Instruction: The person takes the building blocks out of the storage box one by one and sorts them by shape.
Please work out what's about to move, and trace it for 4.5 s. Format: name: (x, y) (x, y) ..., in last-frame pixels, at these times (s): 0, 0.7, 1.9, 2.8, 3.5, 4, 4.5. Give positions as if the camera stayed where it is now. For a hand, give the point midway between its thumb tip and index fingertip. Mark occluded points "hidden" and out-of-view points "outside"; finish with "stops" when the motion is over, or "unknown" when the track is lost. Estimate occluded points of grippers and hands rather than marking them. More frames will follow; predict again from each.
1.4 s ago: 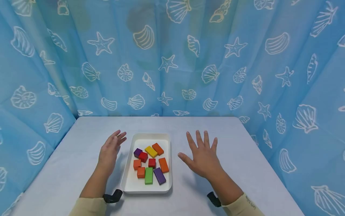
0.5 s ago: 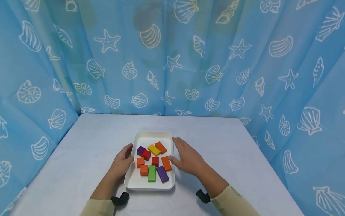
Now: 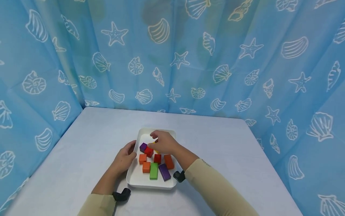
purple cube block: (143, 147) (143, 146) (183, 141) stops
right hand: (153, 140) (147, 146) (184, 140) (183, 141) (166, 139) (153, 149) (152, 150)

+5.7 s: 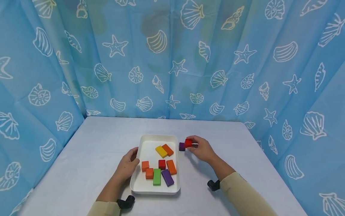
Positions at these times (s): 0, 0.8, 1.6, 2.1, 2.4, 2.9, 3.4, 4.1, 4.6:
right hand: (189, 142) (192, 146) (193, 146) (192, 144) (192, 145) (183, 142) (169, 153) (163, 163) (162, 158)

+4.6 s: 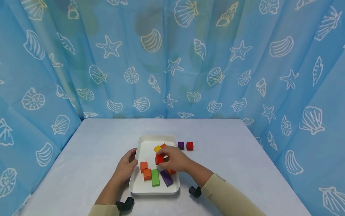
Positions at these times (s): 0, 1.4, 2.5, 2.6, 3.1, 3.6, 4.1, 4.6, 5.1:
red cube block: (159, 160) (197, 142) (199, 146) stops
right hand: (161, 159) (198, 141) (200, 145) (200, 145) (200, 145) (199, 142) (185, 140) (162, 142) (146, 158)

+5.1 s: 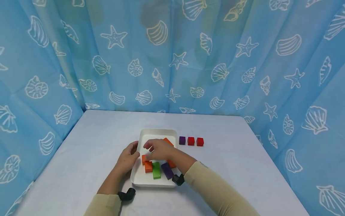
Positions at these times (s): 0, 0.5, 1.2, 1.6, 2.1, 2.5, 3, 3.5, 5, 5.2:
orange cube block: (144, 159) (146, 159) (145, 155) (153, 145) (183, 137) (199, 137) (210, 140) (209, 142) hidden hidden
right hand: (148, 151) (147, 156) (146, 156) (154, 145) (183, 137) (199, 136) (209, 139) (209, 141) (192, 133) (182, 133)

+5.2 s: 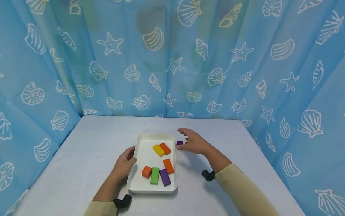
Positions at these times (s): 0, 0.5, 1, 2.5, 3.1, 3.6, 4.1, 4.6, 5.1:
orange cube block: (147, 172) (147, 172) (146, 170) (178, 145) (214, 138) (216, 146) stops
right hand: (179, 137) (151, 149) (148, 169) (179, 144) (214, 137) (216, 144) stops

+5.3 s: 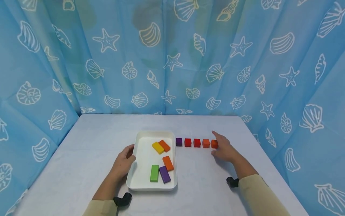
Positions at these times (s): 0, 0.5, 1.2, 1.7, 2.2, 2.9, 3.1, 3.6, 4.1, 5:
orange rectangular block: (164, 146) (164, 146) (164, 146) (159, 146) (156, 147) (166, 143) (177, 144) (182, 161) (180, 163) (180, 164)
right hand: (212, 140) (196, 138) (166, 140) (161, 145) (159, 146) (166, 142) (176, 144) (182, 159) stops

